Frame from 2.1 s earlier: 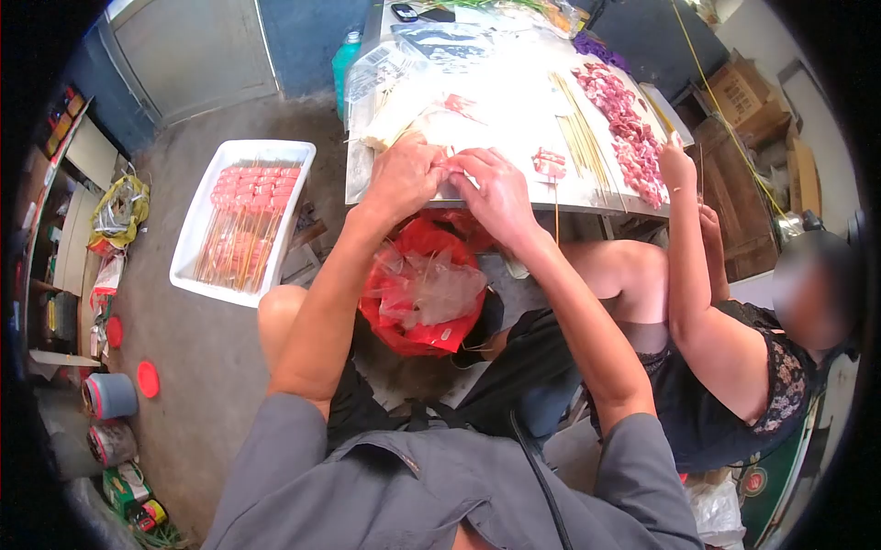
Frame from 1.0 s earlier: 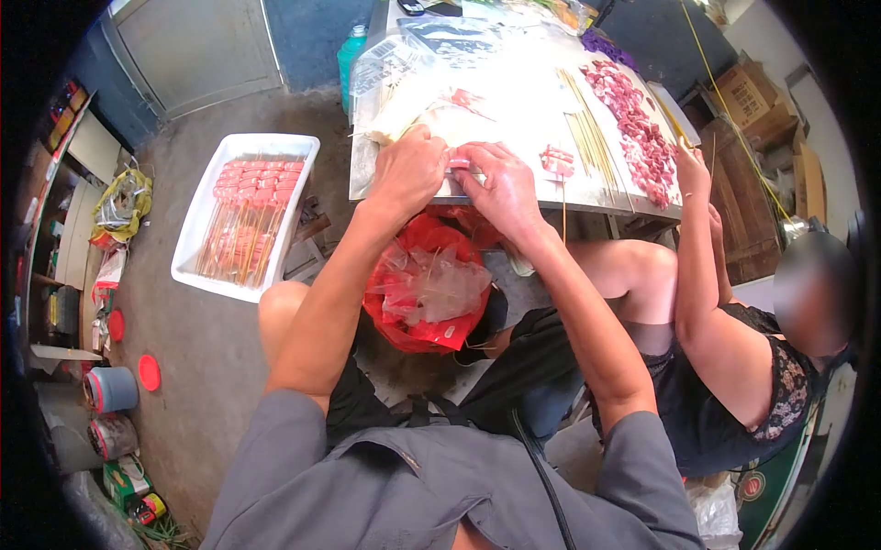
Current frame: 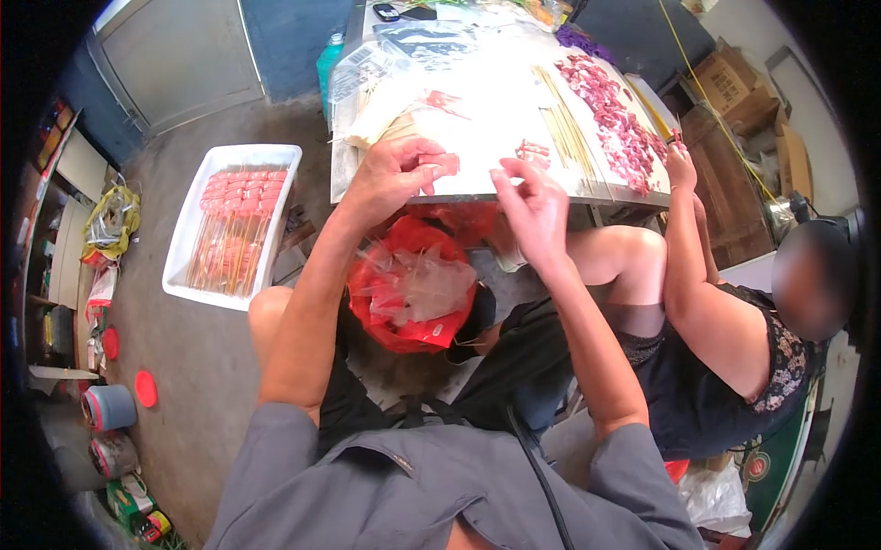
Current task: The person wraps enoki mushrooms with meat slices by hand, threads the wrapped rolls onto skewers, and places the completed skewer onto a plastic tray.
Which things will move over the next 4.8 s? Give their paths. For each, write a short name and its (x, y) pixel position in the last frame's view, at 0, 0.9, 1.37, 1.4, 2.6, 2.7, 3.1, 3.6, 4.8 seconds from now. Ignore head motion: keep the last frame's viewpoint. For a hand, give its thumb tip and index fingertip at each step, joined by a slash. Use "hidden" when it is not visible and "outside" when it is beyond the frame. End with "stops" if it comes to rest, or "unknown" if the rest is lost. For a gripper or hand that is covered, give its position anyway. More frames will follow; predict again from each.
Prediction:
bamboo skewer with meat rolls: (534, 155) (488, 194) (447, 234) (447, 233) (460, 229) (465, 220) (498, 185) (523, 159) (525, 160)
meat-wrapped enoki roll: (440, 164) (414, 145) (401, 139) (400, 139) (445, 171) (456, 186) (493, 159) hidden hidden
thin pink meat slice: (442, 102) (442, 102) (442, 102) (442, 102) (442, 102) (442, 102) (442, 102) (442, 102) (444, 62)
left hand: (443, 172)/(452, 161) (427, 147)/(426, 142) (405, 138)/(405, 135) (405, 138)/(405, 135) (447, 167)/(450, 169) (451, 175)/(458, 178) (439, 159)/(447, 151) (367, 127)/(361, 117) (352, 124)/(341, 117)
right hand: (496, 176)/(504, 168) (497, 216)/(494, 218) (459, 257)/(458, 255) (460, 258)/(458, 256) (465, 252)/(462, 252) (470, 242)/(468, 242) (503, 207)/(502, 213) (526, 128)/(523, 135) (463, 76)/(464, 77)

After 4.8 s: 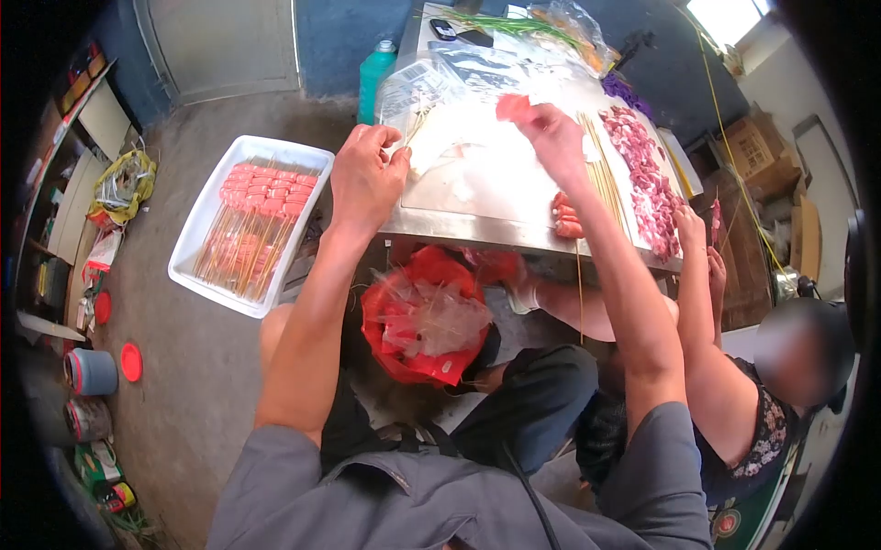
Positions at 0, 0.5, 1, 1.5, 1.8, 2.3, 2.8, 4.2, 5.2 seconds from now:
thin pink meat slice: (513, 107) (516, 201) (516, 205) (522, 241) stops
large bunch of enoki mushrooms: (429, 142) (439, 142) (425, 144) (437, 159) (433, 168) (412, 169) (405, 124) (404, 159) (356, 136)
small bundle of enoki strands: hidden hidden hidden hidden hidden hidden (508, 187) (466, 234) (483, 279)
left hand: (406, 151)/(395, 140) (433, 166)/(412, 143) (407, 133)/(402, 143) (416, 155)/(432, 150) (427, 177)/(437, 163) (432, 177)/(437, 161) (418, 145)/(415, 135) (469, 225)/(460, 232) (344, 152)/(331, 153)
right hand: (522, 121)/(523, 121) (531, 212)/(524, 206) (524, 221)/(515, 212) (467, 165)/(460, 168) (458, 174)/(460, 178) (456, 195)/(464, 200) (503, 192)/(511, 197) (477, 235)/(474, 223) (495, 316)/(493, 309)

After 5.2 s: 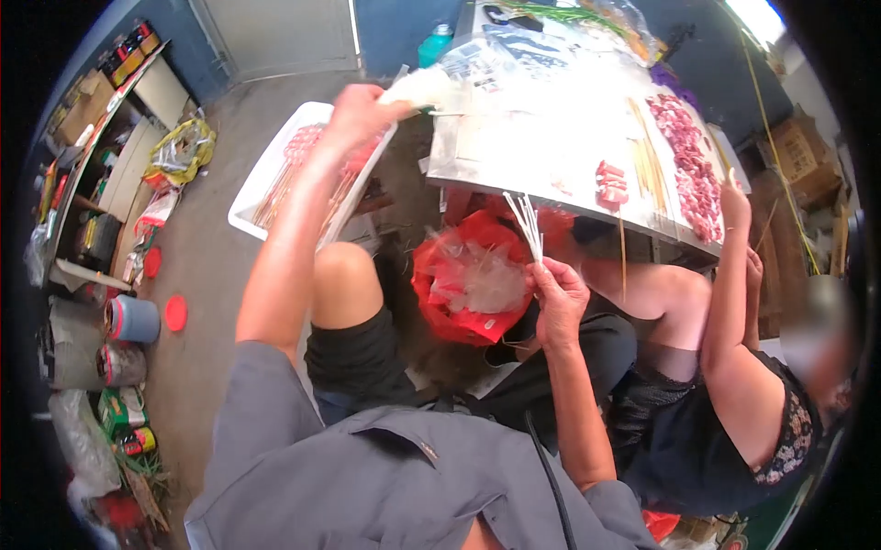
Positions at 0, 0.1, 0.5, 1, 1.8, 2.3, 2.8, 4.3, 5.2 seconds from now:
large bunch of enoki mushrooms: (417, 92) (349, 83) (315, 181) (318, 192) (323, 209) stops
small bundle of enoki strands: (529, 230) (520, 234) (488, 239) (476, 232) (487, 267) (492, 253) (484, 257) stops
left hand: (407, 107)/(394, 110) (343, 107)/(338, 113) (311, 199)/(296, 192) (349, 164)/(349, 154) (473, 272)/(475, 263) (491, 260)/(495, 258) (481, 250)/(480, 254) (480, 264)/(484, 260) (479, 256)/(483, 258)
right hand: (538, 266)/(537, 261) (528, 270)/(527, 265) (502, 276)/(499, 271) (493, 270)/(493, 264) (492, 273)/(494, 268) (492, 258)/(499, 249) (486, 265)/(489, 250) (489, 263)/(490, 256) (484, 271)/(487, 260)

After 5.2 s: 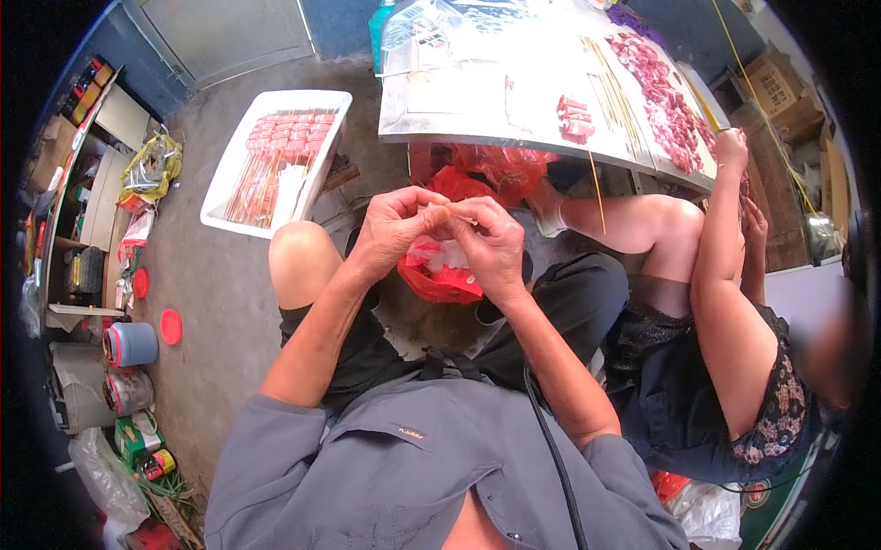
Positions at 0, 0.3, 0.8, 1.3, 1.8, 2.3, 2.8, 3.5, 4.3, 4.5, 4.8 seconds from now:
thin pink meat slice: (511, 99) (511, 99) (511, 99) (511, 99) (511, 99) (511, 99) (520, 119) (522, 128) (518, 134) stops
small bundle of enoki strands: (446, 208) (445, 207) (452, 215) (451, 219) (448, 211) (490, 158) (524, 110) (524, 121) (523, 125) hidden hidden
left hand: (439, 204)/(445, 206) (429, 199)/(434, 203) (443, 211)/(444, 211) (448, 218)/(452, 218) (452, 213)/(460, 213) (489, 150)/(491, 155) (523, 111)/(526, 105) (519, 121)/(525, 119) (514, 127)/(514, 125) stops
right hand: (448, 219)/(450, 208) (453, 217)/(454, 200) (457, 218)/(457, 211) (454, 224)/(456, 217) (463, 213)/(465, 210) (497, 160)/(498, 158) (535, 112)/(537, 116) (537, 127)/(538, 130) (528, 139)/(530, 136) (518, 150)/(525, 135) (520, 151)/(524, 135)

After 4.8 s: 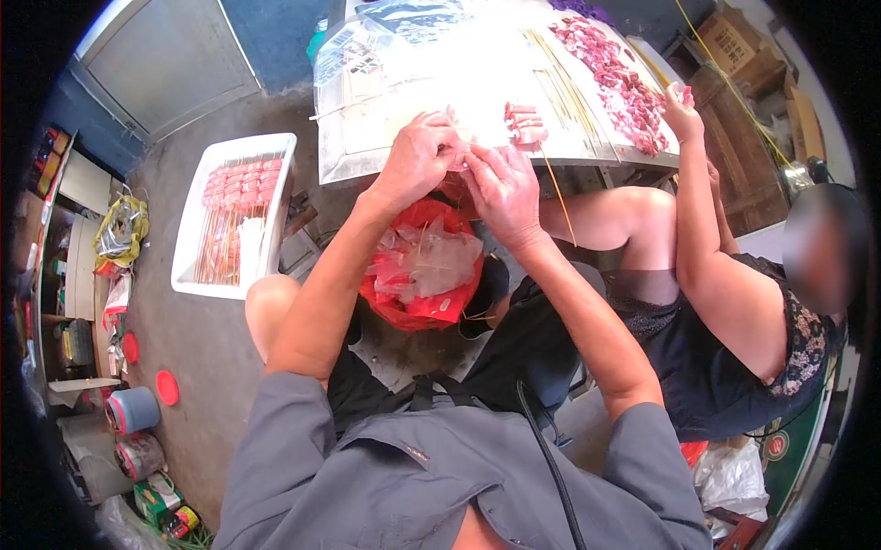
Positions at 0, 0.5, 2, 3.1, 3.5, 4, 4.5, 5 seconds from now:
thin pink meat slice: (460, 157) (462, 144) (461, 135) (462, 138) (465, 144) (467, 148) (475, 144) (478, 132)
left hand: (458, 153)/(460, 147) (460, 153)/(459, 147) (460, 139)/(460, 132) (459, 138)/(456, 133) (462, 146)/(453, 144) (463, 151)/(458, 150) (467, 141)/(465, 143) (474, 140)/(481, 127)
right hand: (468, 175)/(470, 157) (475, 153)/(478, 147) (471, 143)/(467, 131) (472, 139)/(473, 132) (476, 145)/(475, 132) (480, 149)/(479, 142) (491, 141)/(490, 135) (484, 150)/(488, 133)

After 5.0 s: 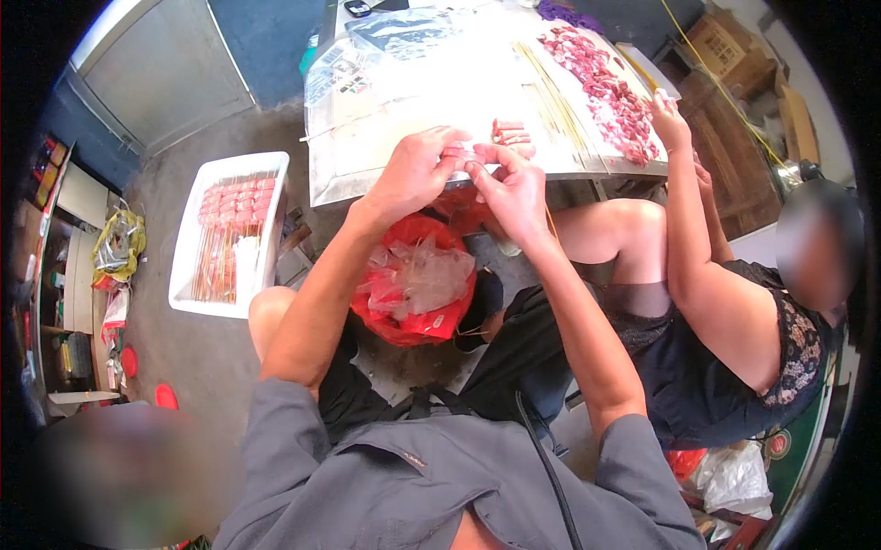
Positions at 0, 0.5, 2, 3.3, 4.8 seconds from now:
bamboo skewer with meat rolls: (513, 140) (513, 140) (400, 233) (426, 215) (393, 187)
thin pink meat slice: (465, 151) (438, 174) (342, 153) (413, 174) (376, 150)
left hand: (461, 160)/(468, 146) (440, 184)/(445, 171) (353, 157)/(340, 148) (401, 181)/(406, 173) (394, 173)/(391, 142)
right hand: (471, 169)/(476, 151) (474, 181)/(482, 167) (421, 269)/(421, 263) (437, 252)/(435, 250) (498, 199)/(498, 200)

